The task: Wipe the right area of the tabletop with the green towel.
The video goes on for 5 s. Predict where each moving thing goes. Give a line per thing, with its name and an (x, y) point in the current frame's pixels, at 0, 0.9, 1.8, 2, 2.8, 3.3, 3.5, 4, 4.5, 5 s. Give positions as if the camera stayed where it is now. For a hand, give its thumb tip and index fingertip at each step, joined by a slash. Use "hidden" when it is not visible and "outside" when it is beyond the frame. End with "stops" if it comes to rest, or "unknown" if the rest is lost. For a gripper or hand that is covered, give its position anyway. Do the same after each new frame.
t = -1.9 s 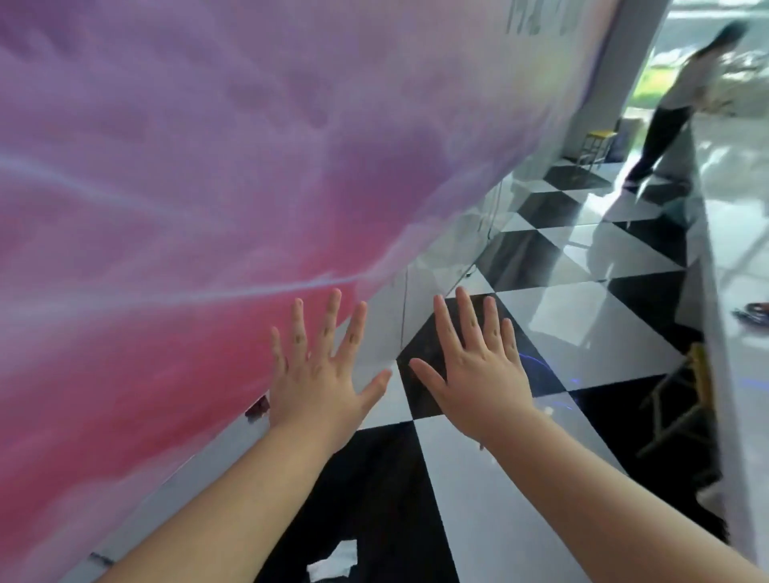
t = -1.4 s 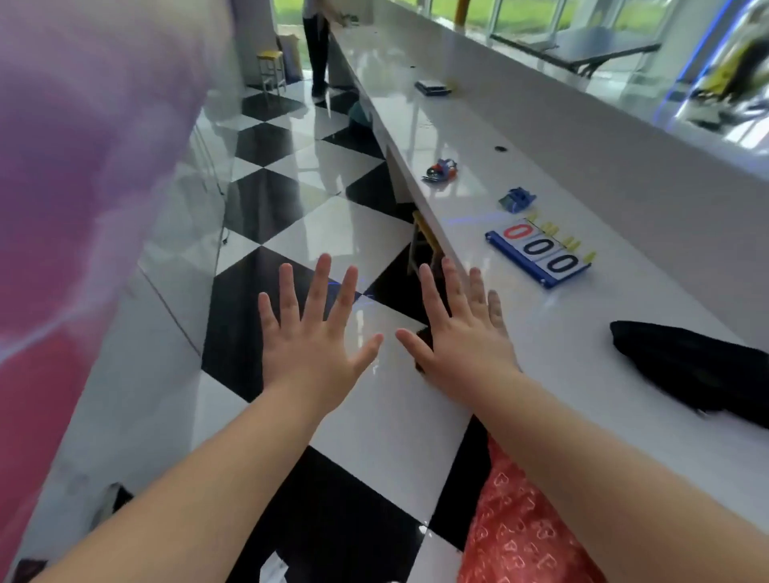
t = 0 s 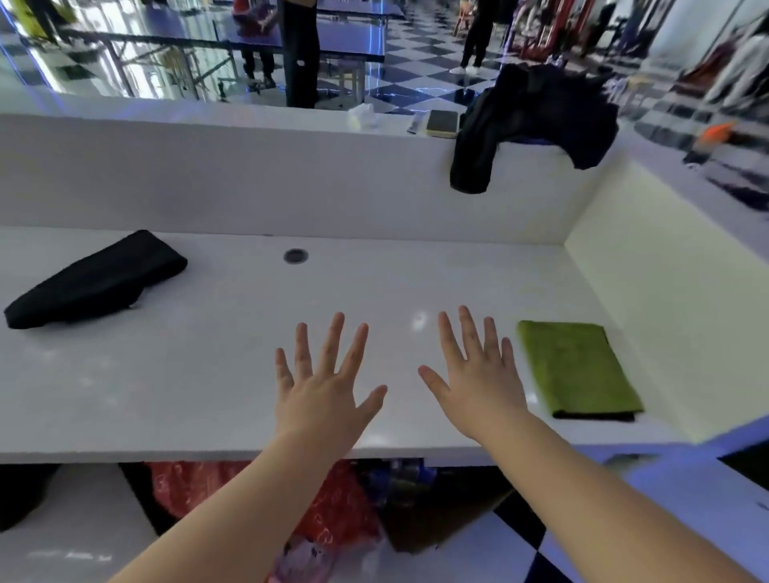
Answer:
green towel: (578, 368) (578, 368) (575, 381) (576, 383) (555, 336) (528, 275) (527, 271) (541, 297) (589, 368) (599, 373)
left hand: (384, 384)/(357, 325) (524, 357)/(518, 317) (511, 348)/(499, 325) (511, 352)/(496, 335) (499, 300)/(488, 281) (494, 308)/(484, 300) (494, 305)/(484, 296) (500, 298)/(490, 281) (516, 312)/(507, 294) (504, 289)/(495, 274)
right hand: (423, 363)/(449, 311) (560, 352)/(584, 320) (539, 365)/(537, 346) (543, 368)/(545, 349) (525, 326)/(523, 309) (503, 266)/(501, 252) (502, 263)/(500, 249) (514, 288)/(512, 274) (558, 355)/(556, 335) (570, 349)/(567, 335)

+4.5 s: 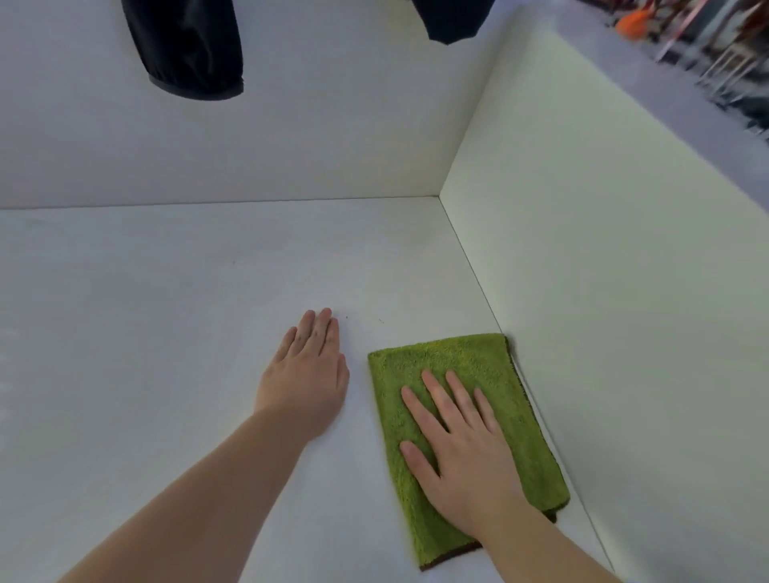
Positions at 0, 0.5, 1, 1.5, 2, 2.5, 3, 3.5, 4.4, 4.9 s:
green towel: (461, 439) (478, 434) (437, 293) (416, 243) (397, 255) (349, 256) (295, 257) (415, 248) (387, 350) (420, 496)
left hand: (339, 347)/(328, 307) (324, 297)/(314, 265) (314, 231)/(301, 205) (310, 231)/(298, 206) (306, 233)/(301, 209) (250, 237)/(243, 212) (201, 239)/(196, 216) (263, 244)/(257, 218) (280, 285)/(276, 253) (277, 286)/(274, 255)
right hand: (406, 438)/(408, 386) (430, 414)/(430, 375) (398, 271)/(400, 241) (380, 216)/(383, 192) (356, 227)/(361, 201) (307, 225)/(314, 199) (243, 230)/(255, 201) (373, 225)/(382, 200) (333, 327)/(346, 289) (353, 487)/(366, 428)

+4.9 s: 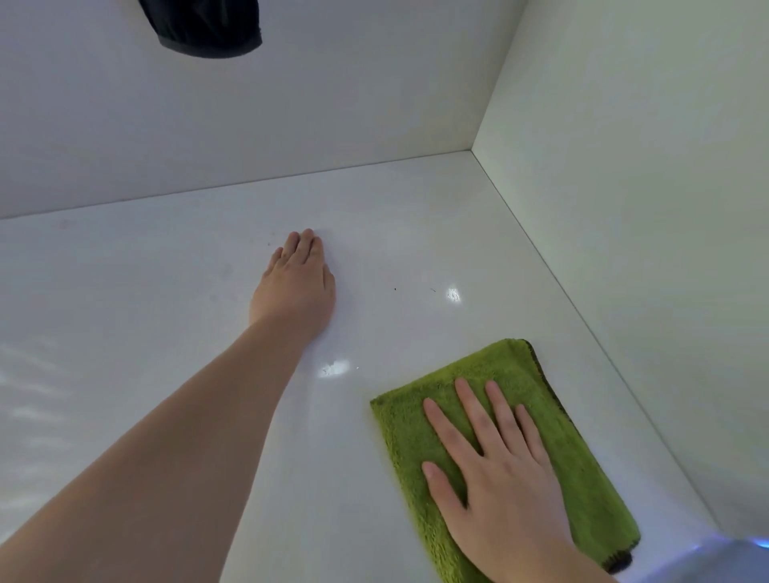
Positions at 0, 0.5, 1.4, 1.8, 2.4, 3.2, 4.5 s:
green towel: (505, 469) (430, 327) (416, 311) (491, 450) (547, 403) (488, 279) (421, 313)
left hand: (317, 264)/(309, 232) (320, 263)/(311, 232) (324, 292)/(313, 264) (361, 392)/(352, 347) (361, 397)/(349, 353) (364, 392)/(346, 344) (315, 293)/(302, 252)
right hand: (431, 465)/(434, 403) (372, 303)/(383, 262) (360, 297)/(365, 255) (423, 426)/(431, 364) (485, 382)/(484, 331) (435, 271)/(435, 234) (363, 288)/(369, 245)

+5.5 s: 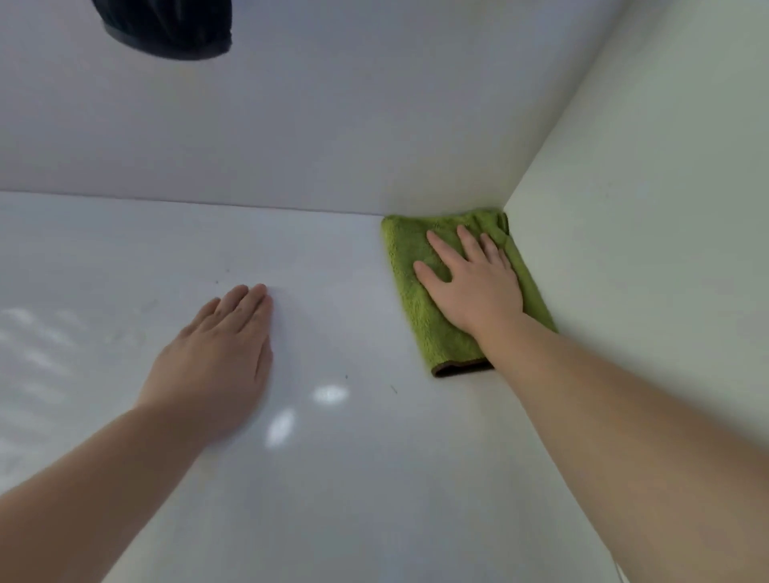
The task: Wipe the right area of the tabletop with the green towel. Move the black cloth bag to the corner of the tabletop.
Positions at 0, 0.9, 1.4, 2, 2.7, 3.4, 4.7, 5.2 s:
green towel: (469, 288) outside outside outside outside outside hidden hidden
left hand: (259, 332)/(264, 288) outside/(228, 549) outside outside/(272, 553) outside outside unknown
right hand: (419, 263)/(432, 230) outside (505, 569)/(540, 501) outside/(405, 538) (23, 541)/(70, 461) outside outside outside

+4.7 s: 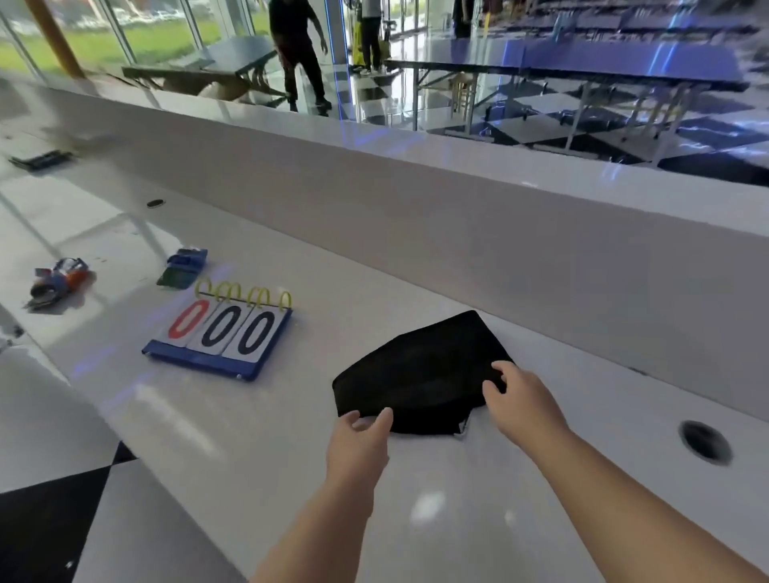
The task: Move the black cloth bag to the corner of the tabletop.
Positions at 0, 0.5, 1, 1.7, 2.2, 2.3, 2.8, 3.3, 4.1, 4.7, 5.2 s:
black cloth bag: (427, 375) (419, 376) (431, 385) (694, 578) outside hidden hidden hidden outside outside outside
left hand: (390, 410)/(360, 413) (378, 401)/(352, 421) (384, 415)/(373, 403) (548, 568)/(541, 525) outside outside unknown
right hand: (488, 379)/(494, 360) (469, 376)/(503, 355) (499, 412)/(527, 395) outside unknown

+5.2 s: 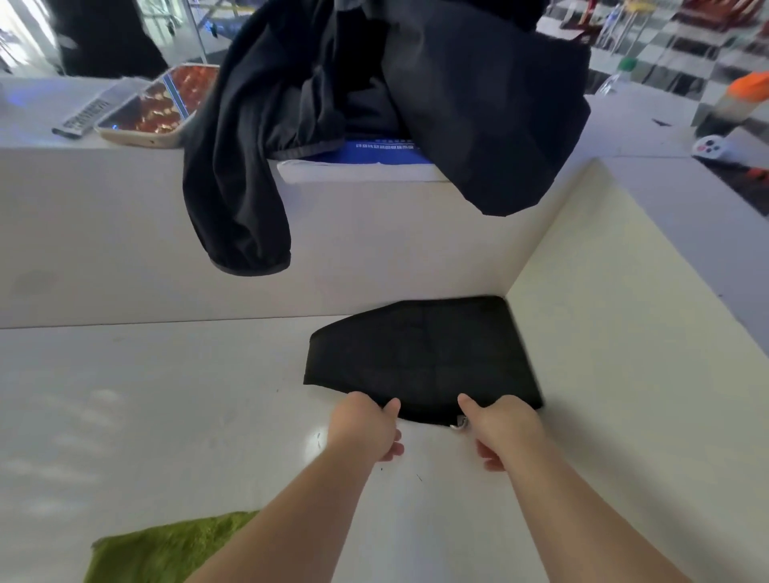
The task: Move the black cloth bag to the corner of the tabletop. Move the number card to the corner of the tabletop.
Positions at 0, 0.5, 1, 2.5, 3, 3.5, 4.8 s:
left hand: (391, 400)/(388, 427) (176, 453)/(180, 434) outside unknown
right hand: (463, 398)/(477, 437) (248, 410)/(281, 390) outside unknown

